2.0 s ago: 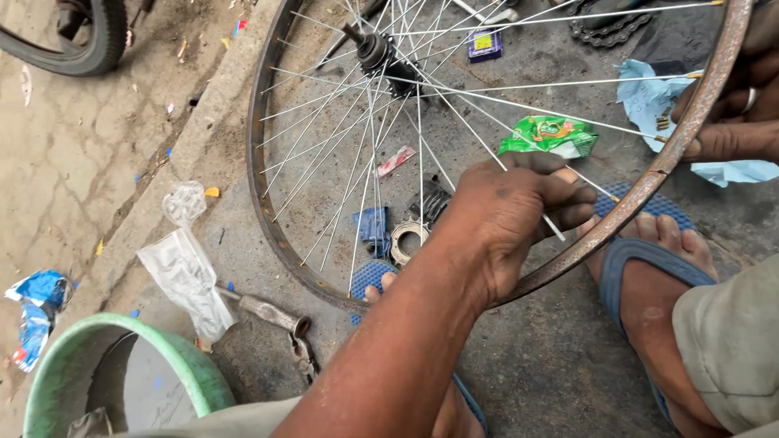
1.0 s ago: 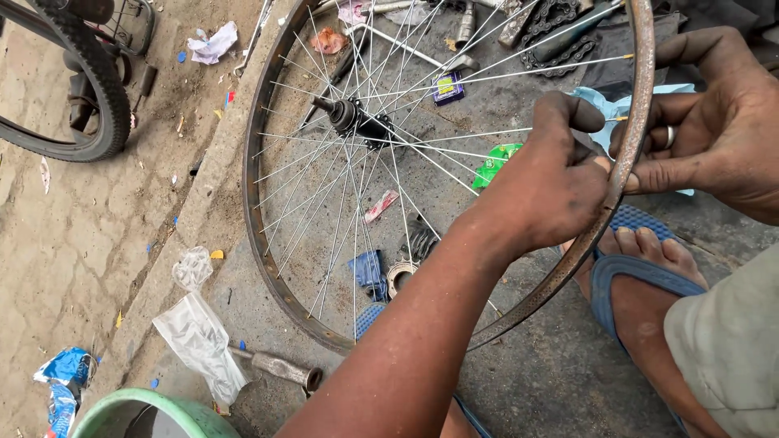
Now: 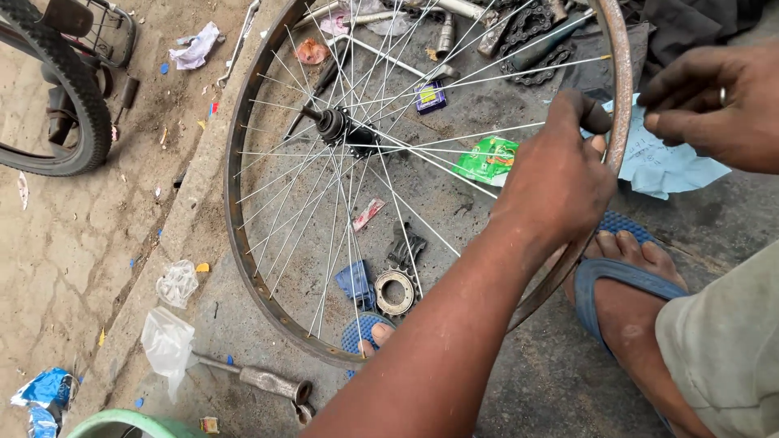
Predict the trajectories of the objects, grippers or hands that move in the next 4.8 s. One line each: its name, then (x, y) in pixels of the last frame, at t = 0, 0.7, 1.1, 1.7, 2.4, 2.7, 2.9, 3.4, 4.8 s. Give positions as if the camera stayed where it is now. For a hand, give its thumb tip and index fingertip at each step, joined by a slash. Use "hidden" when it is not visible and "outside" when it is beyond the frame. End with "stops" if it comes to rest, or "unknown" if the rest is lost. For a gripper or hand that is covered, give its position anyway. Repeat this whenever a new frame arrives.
rusty spoked bicycle wheel: (358, 137) (382, 126) (366, 129) (379, 99) (379, 90) (383, 92) (387, 96) (385, 103) (397, 99)
left hand: (596, 142)/(587, 121) (595, 177)/(567, 150) (536, 242)/(521, 248) (558, 181)/(554, 189) (603, 81)/(602, 87) (609, 79)/(612, 91) (615, 76)/(623, 84) (653, 116)/(624, 125) (667, 100)/(643, 138)
right hand: (651, 124)/(651, 96) (640, 154)/(638, 134) (636, 151)/(632, 131) (648, 91)/(626, 95) (684, 89)/(693, 67) (695, 99)/(688, 86) (691, 100)/(686, 80) (693, 88)/(715, 42) (679, 114)/(697, 81)

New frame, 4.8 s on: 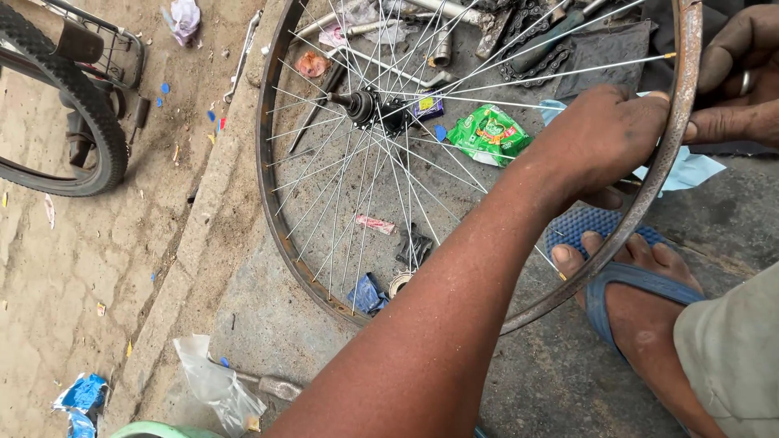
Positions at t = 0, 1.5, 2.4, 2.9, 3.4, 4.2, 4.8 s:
rusty spoked bicycle wheel: (387, 114) (386, 115) (388, 172) (400, 209) (408, 186) (407, 200) (404, 204)
left hand: (669, 100)/(647, 139) (473, 121)/(449, 141) (392, 168)/(403, 167) (421, 201)/(427, 198) (433, 183)/(449, 193) (440, 185)/(457, 185) (455, 180)/(467, 185)
right hand: (684, 109)/(700, 74) (690, 110)/(706, 79) (673, 118)/(674, 99) outside (412, 60)/(414, 5) (503, 216)/(529, 208) (516, 204)/(542, 204)

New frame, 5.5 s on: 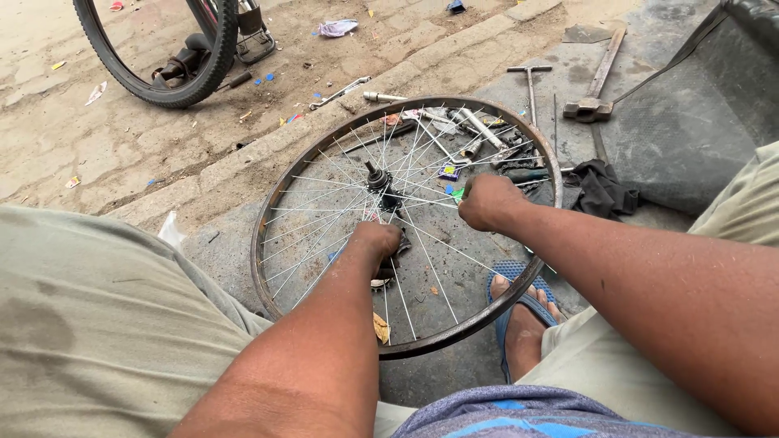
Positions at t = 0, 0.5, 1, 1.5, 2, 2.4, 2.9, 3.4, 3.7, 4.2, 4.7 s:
left hand: (396, 232)/(389, 243) (391, 237)/(358, 224) (406, 215)/(390, 226) (412, 210)/(415, 223) (402, 225)/(396, 227) (412, 226)/(424, 236) (444, 245)/(416, 262) (428, 250)/(397, 255) (422, 216)/(382, 216) (451, 197)/(455, 201) (466, 185)/(457, 202)
right hand: (469, 208)/(471, 204) (474, 210)/(474, 205) (474, 210)/(474, 204) (474, 211)/(476, 203) (473, 213)/(475, 207) (482, 219)/(479, 214) (475, 212)/(482, 212) (474, 212)/(491, 212) (482, 212)/(497, 226) (495, 191)/(502, 206) (551, 181)/(555, 198)

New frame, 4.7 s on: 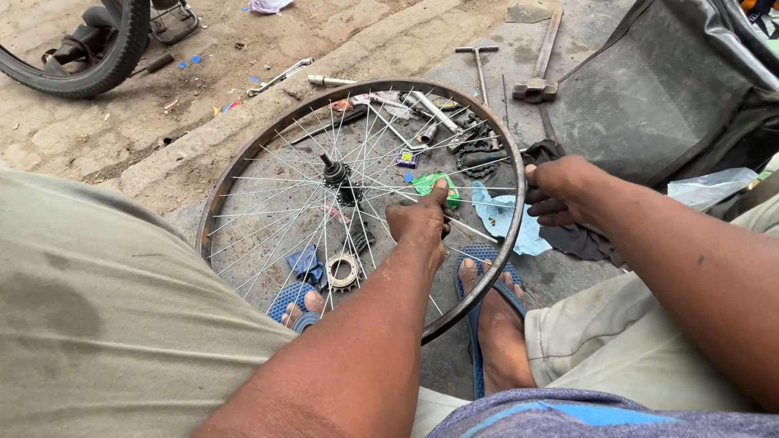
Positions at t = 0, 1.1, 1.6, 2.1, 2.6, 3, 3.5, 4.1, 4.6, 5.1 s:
rusty spoked bicycle wheel: (348, 191) (354, 172) (355, 165) (342, 178) (333, 192) (335, 195) (340, 210) (357, 209) (365, 212) (365, 213)
left hand: (445, 180)/(436, 198) (482, 181)/(488, 193) (481, 168)/(484, 190) (493, 175)/(498, 185) (490, 160)/(511, 172) (495, 149)/(520, 163) (489, 149)/(521, 163) (512, 166)/(540, 181) (523, 173)/(554, 187) (525, 179)/(552, 198)
right hand: (527, 172)/(530, 188) (502, 205)/(513, 198) (489, 213)/(496, 211) (533, 185)/(537, 181) (564, 159)/(558, 152) (576, 165)/(570, 157) (609, 175)/(598, 157) (655, 146)/(632, 165) (628, 185)/(608, 174) (621, 206)/(595, 197)

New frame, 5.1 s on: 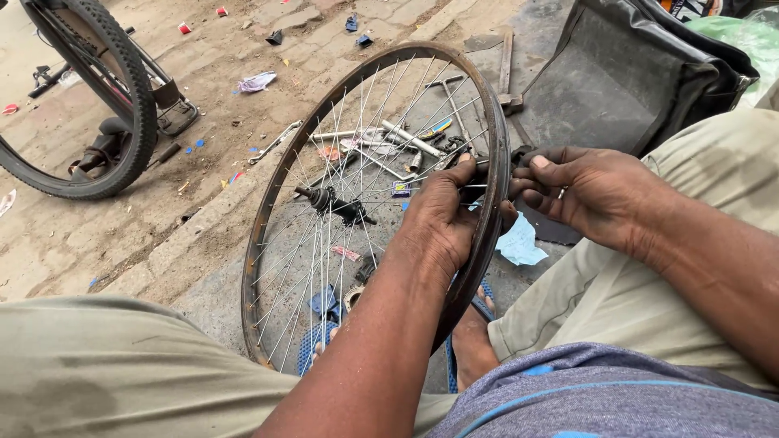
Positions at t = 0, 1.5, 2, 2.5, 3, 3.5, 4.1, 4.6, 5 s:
rusty spoked bicycle wheel: (346, 209) (353, 218) stops
left hand: (463, 157)/(488, 168) (494, 176)/(512, 182) (495, 176)/(512, 183) (496, 179)/(514, 187) (502, 198)/(506, 204) (508, 189)/(499, 179) (513, 185)/(489, 167) (511, 184)/(481, 166) (515, 179)/(488, 173)
right hand: (538, 161)/(522, 161) (527, 186)/(521, 186) (527, 188)/(525, 187) (530, 190)/(526, 187) (539, 189)/(537, 177) (535, 191)/(534, 186) (530, 199)/(529, 195) stops

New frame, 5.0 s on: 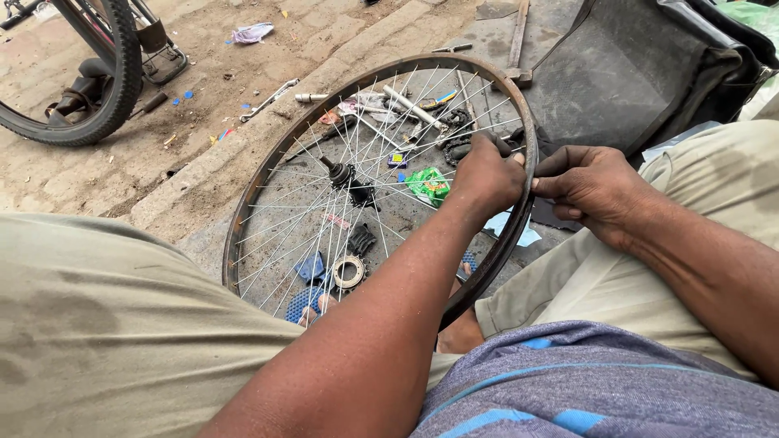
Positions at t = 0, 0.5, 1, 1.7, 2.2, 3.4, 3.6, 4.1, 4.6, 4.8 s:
rusty spoked bicycle wheel: (358, 190) (365, 193) (367, 187) (359, 166) (358, 138) (375, 162) stops
left hand: (523, 159)/(496, 151) (499, 233)/(496, 244) (497, 228)/(495, 243) (491, 168)/(506, 178) (476, 107)/(484, 113) (502, 161)/(507, 165) (502, 159)/(509, 164) (493, 153)/(499, 160) (510, 163)/(508, 170) (505, 163)/(506, 171)
right hand: (535, 184)/(540, 180) (533, 192)/(534, 194) (533, 195)/(534, 199) (579, 131)/(575, 136) (527, 180)/(516, 195) (529, 173)/(546, 156) (529, 173)/(545, 157) (532, 170)/(559, 145) (529, 173)/(554, 150) (528, 178)/(552, 151)

